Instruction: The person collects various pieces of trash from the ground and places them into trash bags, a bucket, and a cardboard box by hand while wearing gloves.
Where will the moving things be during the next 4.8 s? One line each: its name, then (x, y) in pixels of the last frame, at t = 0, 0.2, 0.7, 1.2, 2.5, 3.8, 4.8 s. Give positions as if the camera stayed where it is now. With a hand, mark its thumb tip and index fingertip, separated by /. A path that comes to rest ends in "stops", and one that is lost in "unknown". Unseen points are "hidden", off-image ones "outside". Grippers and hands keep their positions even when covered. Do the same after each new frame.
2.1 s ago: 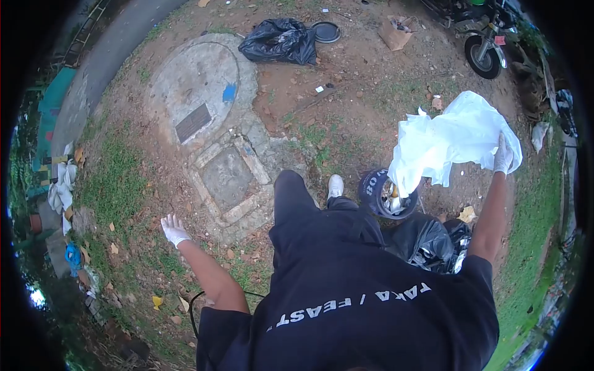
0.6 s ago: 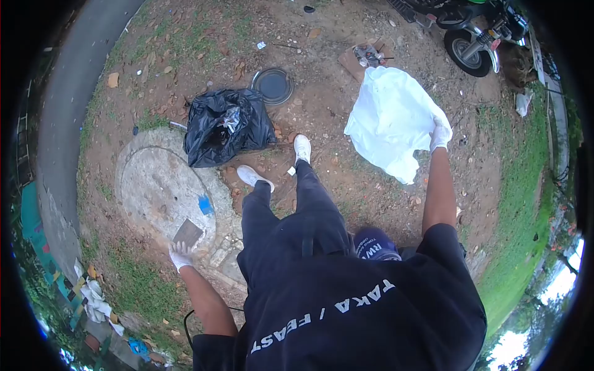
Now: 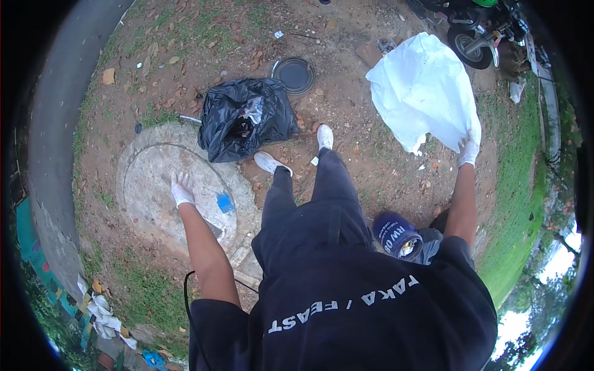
white plastic bag: (422, 91) (418, 98) (378, 124) (363, 104) (365, 79) stops
black trash bag: (246, 118) (246, 118) (246, 118) (246, 118) (244, 121) (266, 120) (335, 160)
right hand: (470, 127)/(471, 128) (459, 129)/(461, 128) (421, 120)/(425, 119) (402, 80)/(403, 82) (260, 100)/(274, 87) (265, 139)/(263, 130) (366, 226)/(381, 224)

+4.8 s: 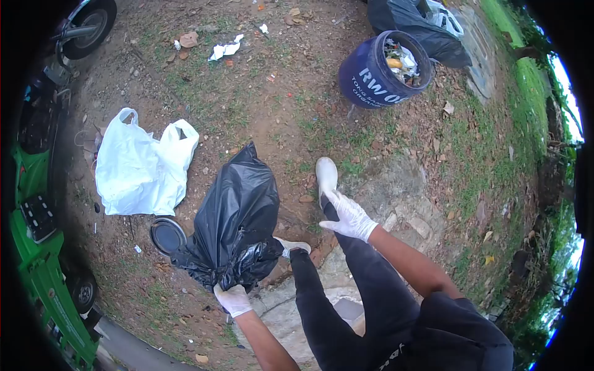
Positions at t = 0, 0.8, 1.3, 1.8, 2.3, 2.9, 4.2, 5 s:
black trash bag: (235, 223) (314, 13) outside outside outside (322, 8) (328, 11) (332, 9)
crumpled white litter scraps: (224, 50) (224, 50) (224, 50) (224, 50) (224, 50) (229, 47) hidden outside
left hand: (216, 281)/(220, 272) (334, 13)/(332, 13) outside outside (239, 24)/(224, 25) (238, 42)/(221, 39) (272, 26)/(268, 28) outside
right hand: (325, 221)/(328, 183) (338, 25)/(355, 6) outside (350, 1)/(353, 1) (368, 1)/(365, 13) (360, 7)/(357, 15) (368, 11)/(366, 19) (364, 9)/(369, 19)

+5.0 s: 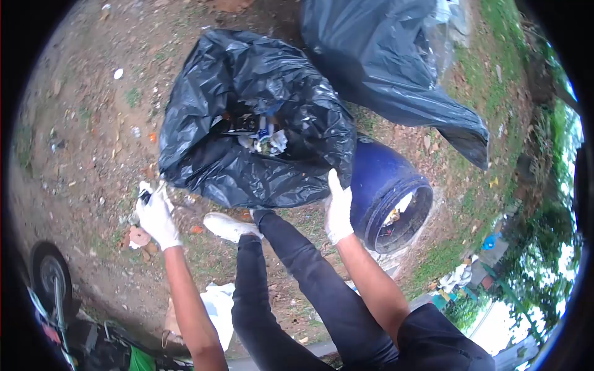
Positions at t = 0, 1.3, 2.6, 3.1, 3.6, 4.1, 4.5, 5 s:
white plastic bag: (216, 311) (216, 311) (230, 342) (215, 275) (202, 262) (199, 265) (196, 264) (195, 249)
black trash bag: (257, 121) (250, 104) stops
left hand: (159, 190)/(150, 186) (201, 336)/(185, 338) outside (231, 359)/(227, 355) (223, 356)/(220, 349) (234, 347)/(230, 344) (221, 348)/(216, 346) (208, 336)/(197, 337)
right hand: (333, 172)/(343, 163) (306, 219)/(339, 196) (231, 364)/(224, 363) (237, 336)/(234, 333) (200, 333)/(184, 331) (185, 322)/(177, 316) (201, 332)/(180, 332) (178, 278)/(153, 262)

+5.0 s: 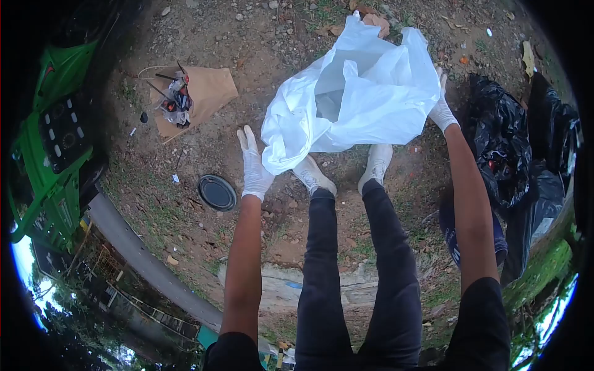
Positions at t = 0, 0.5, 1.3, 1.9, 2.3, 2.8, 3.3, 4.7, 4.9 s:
white plastic bag: (351, 97) (338, 98) (335, 105) (193, 166) (132, 189) (141, 165) (168, 109) (174, 101) (181, 111)
brown paper bag of cups and bottles: (190, 98) (190, 98) (190, 98) (190, 98) (190, 98) (190, 98) (190, 98) (193, 83) (195, 89)
left hand: (280, 147)/(246, 126) (339, 115)/(311, 84) (311, 108)/(313, 105) (176, 178)/(186, 168) (127, 192)/(132, 183) (134, 172)/(139, 162) (127, 145)/(127, 130) (155, 132)/(158, 135) (158, 135)/(162, 140)
right hand: (411, 93)/(440, 69) (362, 93)/(373, 57) (342, 106)/(343, 98) (177, 197)/(178, 178) (123, 224)/(113, 176) (111, 191)/(118, 143) (137, 110)/(149, 91) (145, 111)/(153, 88) (157, 119)/(163, 97)

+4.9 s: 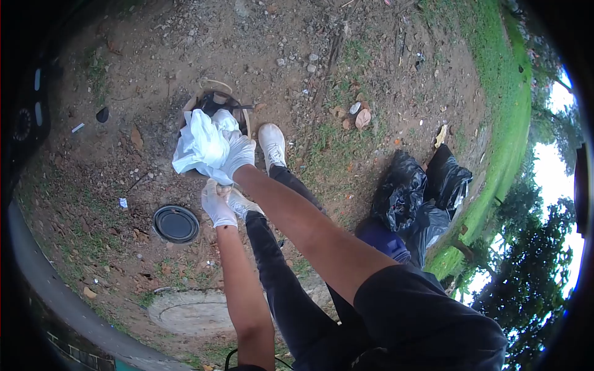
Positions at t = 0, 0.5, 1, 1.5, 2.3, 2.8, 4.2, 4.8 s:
white plastic bag: (206, 144) (206, 157) (231, 151) (244, 140) (260, 115) (267, 112) (269, 112) (268, 124)
brown paper bag of cups and bottles: (219, 121) (205, 135) (225, 141) (228, 137) (242, 126) (243, 125) (244, 121) (241, 133)
left hand: (210, 178)/(216, 185) (220, 186)/(227, 193) (222, 195)/(231, 206) (190, 180)/(181, 176) (201, 146)/(196, 134) (206, 143)/(199, 137) (207, 141)/(202, 134) (208, 141)/(205, 136)
right hand: (213, 157)/(225, 132) (217, 175)/(227, 142) (242, 167)/(248, 135) (254, 157)/(259, 124) (269, 134)/(276, 120) (278, 128)/(282, 117) (279, 131)/(280, 115) (284, 149)/(279, 130)

